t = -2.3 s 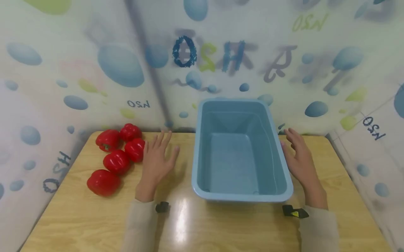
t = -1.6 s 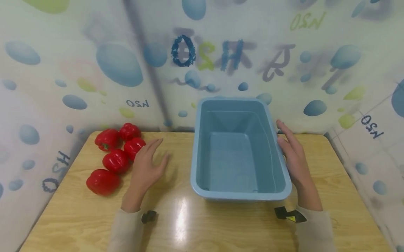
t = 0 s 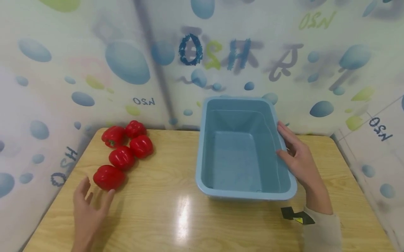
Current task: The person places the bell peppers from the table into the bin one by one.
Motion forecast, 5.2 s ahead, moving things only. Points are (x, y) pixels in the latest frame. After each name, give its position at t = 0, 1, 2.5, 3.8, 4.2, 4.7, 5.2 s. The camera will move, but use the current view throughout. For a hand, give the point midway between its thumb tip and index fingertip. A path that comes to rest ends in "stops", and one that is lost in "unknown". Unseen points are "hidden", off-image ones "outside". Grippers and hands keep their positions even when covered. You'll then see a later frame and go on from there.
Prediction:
red bell pepper: (109, 178) (110, 177) (107, 177) (133, 148) (143, 142) (150, 136) (159, 131)
left hand: (95, 184) (110, 172) (102, 169) (130, 143) (141, 138) (147, 131) (155, 127)

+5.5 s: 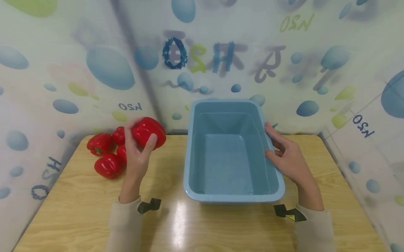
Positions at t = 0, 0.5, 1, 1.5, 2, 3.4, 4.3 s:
red bell pepper: (149, 133) (156, 131) (172, 130) (181, 127) (192, 127) (211, 165) (211, 165)
left hand: (146, 128) (153, 126) (172, 126) (180, 124) (191, 128) (143, 144) (100, 171)

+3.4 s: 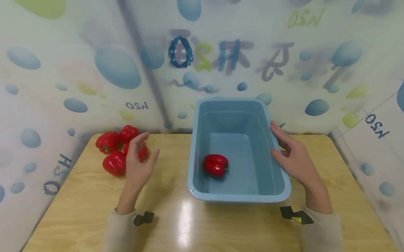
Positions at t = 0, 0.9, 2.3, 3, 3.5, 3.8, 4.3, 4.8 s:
red bell pepper: (116, 163) (116, 163) (115, 163) (117, 161) (115, 162) (114, 162) (117, 158) (128, 152)
left hand: (149, 142) (108, 168) (112, 160) (117, 155) (116, 156) (114, 155) (117, 151) (128, 145)

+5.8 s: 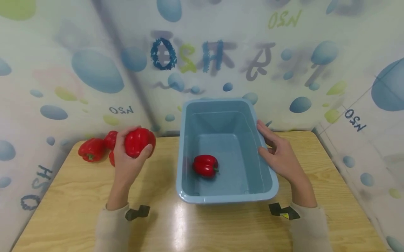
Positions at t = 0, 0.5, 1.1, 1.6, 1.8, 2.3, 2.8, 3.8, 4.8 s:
red bell pepper: (140, 143) (146, 140) (158, 137) (165, 137) (168, 136) (173, 134) (180, 133) (203, 149) (203, 149)
left hand: (139, 136) (145, 134) (158, 132) (165, 131) (169, 130) (174, 131) (182, 133) (180, 132) (150, 142)

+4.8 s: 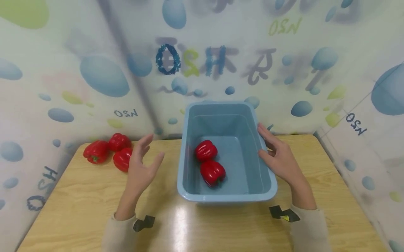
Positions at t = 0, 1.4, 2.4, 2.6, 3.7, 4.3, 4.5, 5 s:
red bell pepper: (123, 160) (123, 160) (125, 159) (126, 159) (128, 157) (129, 154) (131, 153) (139, 149)
left hand: (153, 144) (114, 165) (124, 155) (126, 154) (128, 152) (130, 149) (132, 148) (138, 145)

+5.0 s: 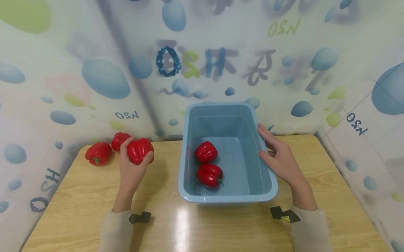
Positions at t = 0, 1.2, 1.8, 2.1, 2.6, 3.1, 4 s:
red bell pepper: (140, 150) (154, 140) (166, 140) (170, 140) (173, 140) (177, 139) (229, 168)
left hand: (139, 146) (156, 134) (170, 135) (174, 135) (175, 136) (178, 134) (181, 138)

